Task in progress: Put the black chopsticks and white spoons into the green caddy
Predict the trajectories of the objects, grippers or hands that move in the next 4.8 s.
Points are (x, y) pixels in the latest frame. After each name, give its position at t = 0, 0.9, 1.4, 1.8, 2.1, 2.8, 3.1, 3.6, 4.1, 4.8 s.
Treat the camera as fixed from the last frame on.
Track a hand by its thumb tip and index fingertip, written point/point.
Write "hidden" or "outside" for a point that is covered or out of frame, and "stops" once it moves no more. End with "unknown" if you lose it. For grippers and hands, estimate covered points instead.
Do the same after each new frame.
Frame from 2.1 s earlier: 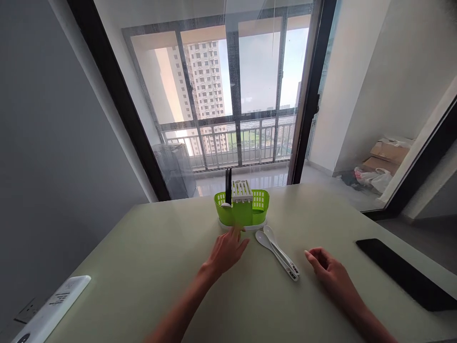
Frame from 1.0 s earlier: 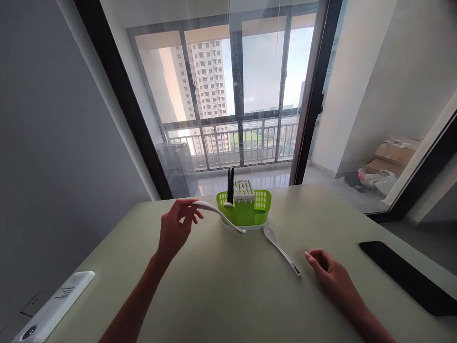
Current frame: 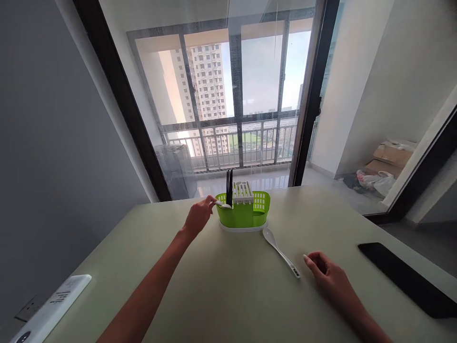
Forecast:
green utensil caddy: (243, 210) (243, 210) (243, 210) (243, 210) (243, 210) (243, 210) (242, 212) (267, 205) (279, 203) (279, 203)
white soup spoon: (280, 252) (283, 258) (210, 192) (208, 189) (215, 198) hidden hidden hidden hidden hidden
left hand: (215, 204)/(217, 202) (273, 237)/(270, 240) (200, 182)/(199, 179) (204, 183)/(204, 181) (214, 195)/(214, 194) (200, 236)/(202, 234) (199, 239)/(202, 238) (201, 241)/(204, 241) stops
right hand: (305, 257)/(307, 265) (304, 259)/(306, 267) (303, 262)/(305, 270) (302, 263)/(305, 270) (303, 262)/(306, 270) (266, 239)/(267, 223) (251, 222)/(252, 214) (280, 214)/(281, 208) unknown

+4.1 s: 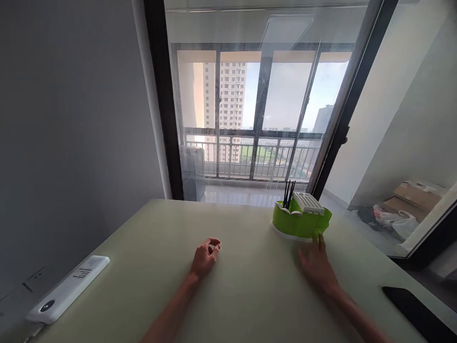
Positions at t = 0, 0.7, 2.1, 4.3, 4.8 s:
green utensil caddy: (301, 220) (301, 220) (301, 220) hidden (268, 220)

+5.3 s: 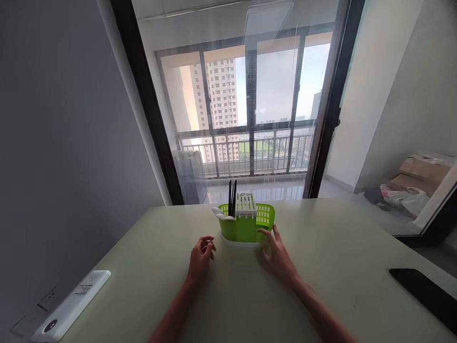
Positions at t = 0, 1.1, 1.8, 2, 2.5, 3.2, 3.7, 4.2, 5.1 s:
bunch of black chopsticks: (232, 198) (224, 196) (161, 265) (161, 273) (158, 279) (161, 282) (166, 285) stops
left hand: (212, 241)/(213, 240) (223, 178)/(222, 181) (179, 230)/(179, 234) (179, 238)/(178, 243) (179, 248)/(173, 245) unknown
right hand: (264, 250)/(258, 232) (255, 255)/(248, 258) (256, 257)/(250, 261) (257, 258)/(251, 262) (258, 259)/(251, 262) (258, 258)/(251, 262) (257, 258)/(251, 262) (255, 255)/(251, 261) (254, 254)/(250, 260)

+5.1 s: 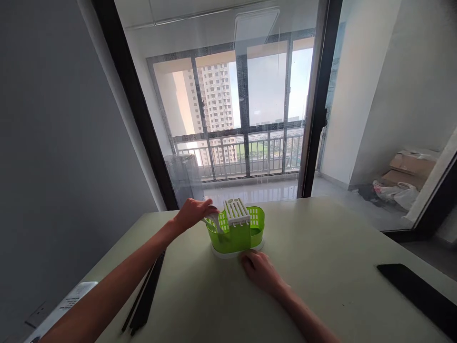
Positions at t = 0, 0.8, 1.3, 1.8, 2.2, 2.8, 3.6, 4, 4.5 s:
green utensil caddy: (236, 232) (236, 232) (236, 232) (236, 232) (236, 232) (236, 232) (188, 221) (179, 220) (179, 220)
bunch of white soup spoons: (216, 223) (172, 262) (172, 274) (179, 271) (184, 267) stops
left hand: (218, 209)/(208, 209) (180, 235)/(170, 250) (185, 247)/(173, 258) (190, 247)/(178, 258) (190, 238)/(182, 245) (211, 206)/(210, 203) (185, 211)/(189, 203) (201, 222)/(204, 212) (259, 255)/(268, 257)
right hand: (246, 258)/(242, 264) (248, 261)/(242, 264) (249, 262)/(244, 267) (250, 263)/(243, 267) (249, 261)/(243, 266) (249, 261)/(243, 265) (250, 263)/(243, 267) (249, 264)/(242, 267) (250, 274)/(243, 274)

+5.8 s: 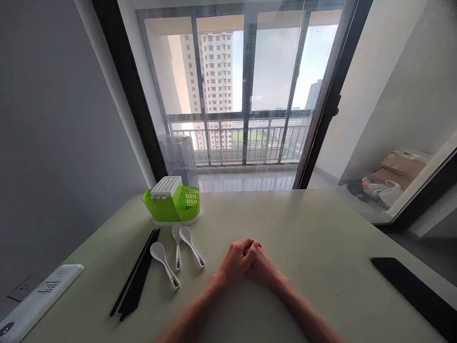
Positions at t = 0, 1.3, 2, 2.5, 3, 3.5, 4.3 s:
left hand: (256, 244)/(266, 247) (257, 244)/(265, 246) (257, 243)/(265, 245) (256, 244)/(265, 245) (257, 245)/(266, 246) (257, 244)/(266, 246) (246, 234)/(249, 232)

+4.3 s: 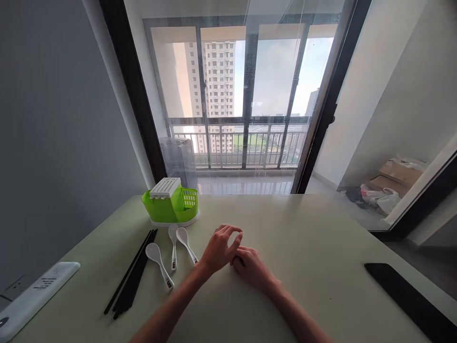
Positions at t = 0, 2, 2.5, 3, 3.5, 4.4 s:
bunch of black chopsticks: (132, 273) (131, 256) (136, 248) (239, 255) (251, 261) (221, 255)
left hand: (242, 236)/(245, 234) (120, 269)/(124, 274) (140, 269)/(138, 275) (242, 271)/(241, 276) (241, 290)/(243, 266) (208, 295)/(217, 267)
right hand: (238, 259)/(231, 266) (239, 259)/(231, 266) (237, 260)/(230, 266) (244, 235)/(245, 224) (258, 226)/(252, 227) (232, 251)/(229, 237)

